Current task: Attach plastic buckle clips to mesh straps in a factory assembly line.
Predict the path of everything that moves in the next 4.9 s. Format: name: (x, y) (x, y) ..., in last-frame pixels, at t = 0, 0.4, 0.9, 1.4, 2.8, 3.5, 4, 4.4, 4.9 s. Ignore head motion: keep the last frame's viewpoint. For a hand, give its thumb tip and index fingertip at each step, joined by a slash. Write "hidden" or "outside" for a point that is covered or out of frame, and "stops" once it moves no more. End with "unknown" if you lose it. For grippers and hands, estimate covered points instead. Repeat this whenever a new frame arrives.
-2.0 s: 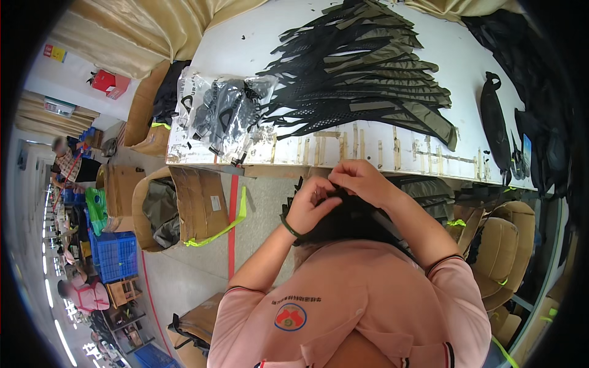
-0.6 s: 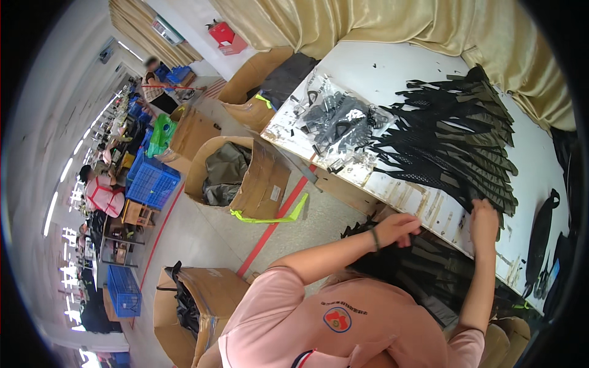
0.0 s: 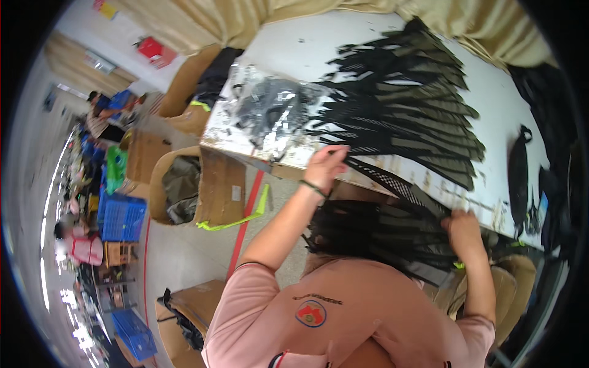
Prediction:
black and olive mesh strap: (416, 196) (436, 199) (435, 200) (444, 207) (441, 215) (429, 219) (431, 222) (408, 223) hidden
black plastic buckle: hidden hidden (298, 124) (315, 139) (365, 193) (370, 194) (372, 200) (344, 214) hidden
left hand: (343, 152)/(345, 149) (351, 177)/(348, 167) (304, 129)/(295, 121) (312, 140)/(313, 135) (356, 186)/(366, 189) (366, 194)/(362, 191) (372, 209)/(368, 200) (348, 220)/(349, 215) (349, 162)/(362, 170)
right hand: (452, 229)/(447, 228) (369, 187)/(370, 170) (361, 177)/(360, 178) (365, 182)/(363, 182) (373, 201)/(371, 194) (369, 207)/(377, 198) (380, 193)/(378, 192) (385, 183)/(384, 182) (422, 172)/(421, 165)

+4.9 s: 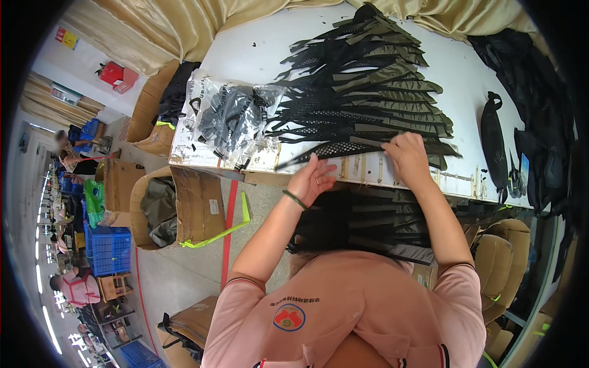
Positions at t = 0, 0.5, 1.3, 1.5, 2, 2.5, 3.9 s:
black and olive mesh strap: (370, 145) (399, 166) (403, 167) (406, 169) (407, 169) (406, 170) (412, 176)
black plastic buckle: hidden hidden hidden hidden (260, 115) (306, 158) (329, 177)
left hand: (315, 157)/(330, 163) (305, 162)/(307, 162) (319, 165)/(316, 163) (297, 135)/(297, 137) (264, 121)/(259, 113) (298, 155)/(301, 156) (324, 163)/(327, 169)
right hand: (391, 155)/(388, 148) (387, 171)/(388, 156) (326, 170)/(326, 165) (329, 168)/(329, 165) (327, 167)/(325, 164) (332, 164)/(328, 163) (339, 181)/(336, 175)

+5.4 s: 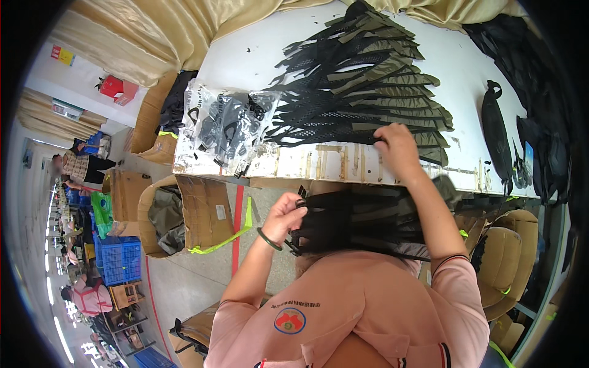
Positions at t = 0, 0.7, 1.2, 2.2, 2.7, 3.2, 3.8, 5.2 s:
black and olive mesh strap: (368, 133) (358, 148) (389, 176) (405, 171) (404, 169) (403, 169) (404, 170) (401, 178)
left hand: (305, 210)/(303, 201) (311, 143)/(319, 145) (316, 162)/(314, 164) (197, 117)/(180, 119) (180, 97)/(182, 102) (174, 102)/(178, 106) (269, 137)/(268, 125) (281, 149)/(281, 140)
right hand: (380, 144)/(382, 137) (395, 155)/(394, 150) (382, 172)/(380, 152) (335, 174)/(332, 172) (337, 176)/(335, 174) (337, 176)/(336, 174) (337, 175)/(335, 172) (334, 172)/(336, 172)

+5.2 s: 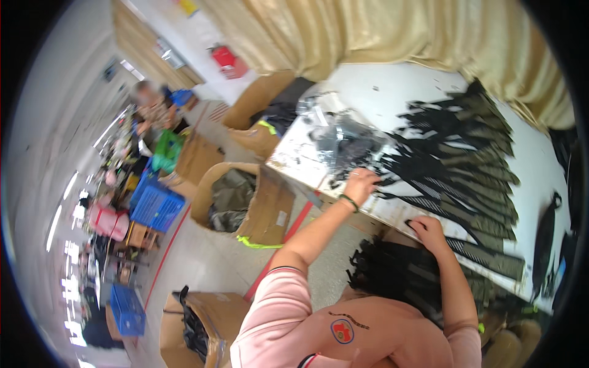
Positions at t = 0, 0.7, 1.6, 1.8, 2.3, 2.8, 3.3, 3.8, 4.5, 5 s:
black and olive mesh strap: (465, 250) (465, 248) (465, 264) (465, 256) (467, 261) (467, 261) (467, 262) (467, 263) (466, 253) (468, 258)
black plastic buckle: hidden (373, 180) (411, 216) (407, 214) (412, 216) (413, 220) (415, 221) (416, 221) (419, 223) (432, 230)
left hand: (375, 188)/(379, 181) (375, 181)/(374, 176) (409, 218)/(407, 212) (405, 217)/(405, 210) (408, 223)/(408, 215) (408, 227)/(410, 218) (408, 226)/(411, 220) (407, 224)/(410, 221) (417, 220)/(415, 221) (426, 237)/(425, 233)
right hand: (413, 226)/(413, 227) (413, 223)/(412, 224) (419, 226)/(418, 229) (414, 221)/(411, 224) (418, 222)/(415, 225) (419, 226)/(414, 225) (419, 225)/(416, 223) (421, 227)/(420, 223) (421, 239)/(424, 234) (428, 242)/(437, 235)

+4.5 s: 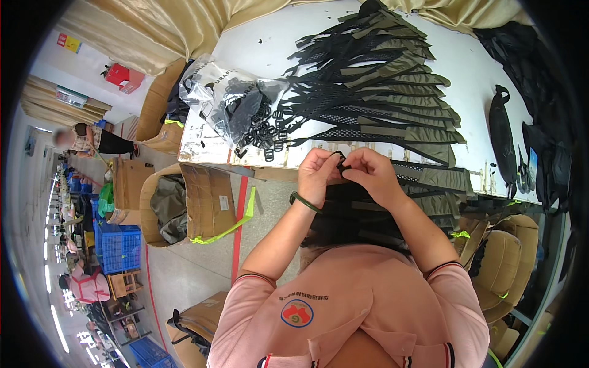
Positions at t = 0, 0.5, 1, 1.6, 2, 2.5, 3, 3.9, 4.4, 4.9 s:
black and olive mesh strap: (410, 174) (414, 178) (416, 175) (399, 201) (378, 198) hidden hidden hidden hidden hidden
black and olive mesh strap: (379, 134) (379, 134) (379, 134) (379, 134) (377, 134) (390, 157) (401, 163) (399, 163) (403, 166) (405, 165)
black plastic buckle: (339, 160) (358, 162) (354, 166) (324, 191) hidden hidden hidden hidden hidden hidden
left hand: (336, 157)/(334, 159) (354, 171)/(352, 168) (357, 177)/(354, 170) (325, 198)/(324, 190) (308, 194)/(301, 188) (321, 144)/(323, 148) (330, 166)/(327, 151) (312, 164)/(310, 161) (318, 166)/(315, 160) (275, 156)/(260, 156)
right hand: (347, 177)/(348, 169) (358, 176)/(366, 166) (361, 164)/(364, 157) (379, 186)/(384, 186) (395, 151)/(391, 143) (418, 167)/(410, 161) (425, 175)/(417, 170) (423, 174)/(417, 169) (323, 172)/(319, 165) (328, 169)/(326, 166)

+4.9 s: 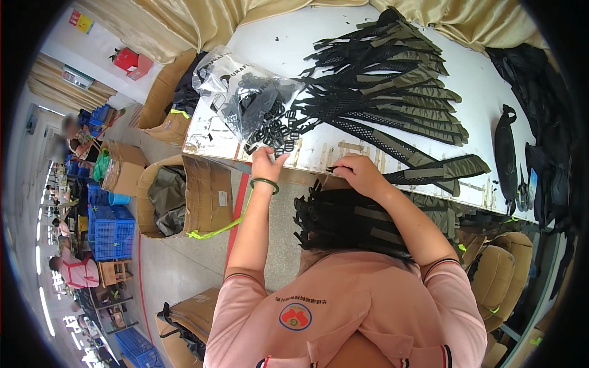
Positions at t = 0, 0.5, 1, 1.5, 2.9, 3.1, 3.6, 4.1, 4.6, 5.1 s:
black and olive mesh strap: (414, 175) (418, 176) (426, 176) (424, 171) (410, 160) (410, 159) (383, 215) (383, 217) (383, 217) hidden
black and olive mesh strap: (398, 150) (398, 150) (398, 150) (398, 150) (398, 150) (398, 150) (398, 150) (391, 157) (410, 189) (415, 201)
black plastic buckle: (277, 155) (321, 172) (341, 175) (344, 176) (358, 177) (364, 177) (310, 197) hidden hidden hidden
black plastic buckle: hidden hidden hidden hidden hidden hidden (295, 149) (295, 149) (295, 149) (284, 157)
left hand: (285, 155)/(270, 153) (315, 169)/(316, 163) (336, 173)/(342, 163) (341, 174)/(345, 167) (361, 188)/(359, 173) (359, 189)/(361, 178) (310, 204)/(307, 196) (347, 161)/(355, 165) (341, 161)/(341, 157) (288, 158)/(277, 151)
right hand: (339, 173)/(337, 170) (346, 171)/(343, 171) (353, 178)/(348, 180) (353, 183)/(349, 178) (364, 176)/(367, 168) (367, 174)/(362, 171) (401, 200)/(409, 200) (407, 170)/(400, 163) (410, 199)/(408, 183) (351, 173)/(348, 170)

